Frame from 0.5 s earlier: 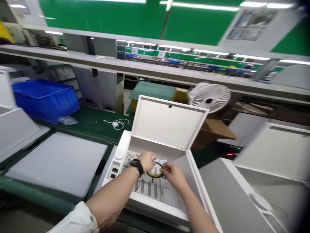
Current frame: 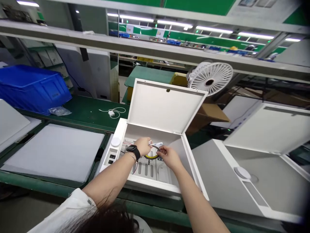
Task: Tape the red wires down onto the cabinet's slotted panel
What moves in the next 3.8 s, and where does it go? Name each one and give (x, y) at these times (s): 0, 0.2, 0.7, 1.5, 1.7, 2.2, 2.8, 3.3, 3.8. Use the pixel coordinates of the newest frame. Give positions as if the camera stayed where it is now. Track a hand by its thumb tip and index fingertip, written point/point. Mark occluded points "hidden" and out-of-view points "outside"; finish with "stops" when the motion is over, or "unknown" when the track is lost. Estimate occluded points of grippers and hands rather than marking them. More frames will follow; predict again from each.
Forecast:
thin gray and yellow tape roll: (152, 152) (153, 149) (154, 147) (155, 148) (156, 146) (156, 148) (159, 154) (165, 151) (166, 152)
left hand: (154, 146)/(151, 144) (153, 144)/(150, 142) (154, 140)/(152, 140) (152, 140)/(150, 141) (152, 139)/(150, 140) (152, 141)/(150, 143) (156, 145)/(154, 147) (157, 144)/(155, 146) (158, 146)/(156, 146)
right hand: (158, 152)/(159, 150) (159, 151)/(160, 148) (160, 149)/(160, 151) (162, 149)/(163, 149) (163, 149)/(163, 149) (163, 147)/(163, 142) (161, 147)/(161, 148) (168, 143)/(168, 148) (170, 144)/(170, 148)

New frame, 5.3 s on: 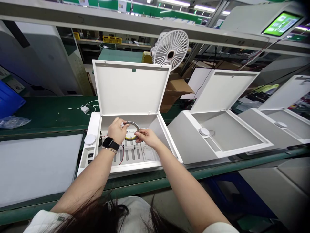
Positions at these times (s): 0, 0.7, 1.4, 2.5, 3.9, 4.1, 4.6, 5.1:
left hand: (128, 124)/(127, 124) (130, 126)/(131, 125) (129, 125)/(128, 123) (128, 126)/(127, 123) (130, 127)/(130, 125) (130, 127)/(130, 125) (129, 127)/(129, 127) (131, 130)/(130, 129)

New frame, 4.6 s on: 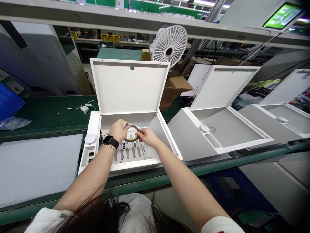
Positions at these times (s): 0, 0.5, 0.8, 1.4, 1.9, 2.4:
thin gray and yellow tape roll: (130, 133) (133, 134) (134, 134) (133, 134) (134, 133) (136, 131)
right hand: (136, 133)/(136, 136) (139, 133)/(140, 135) (139, 133)/(141, 134) (138, 133)/(140, 133) (140, 132)/(141, 131) (143, 130)/(143, 130)

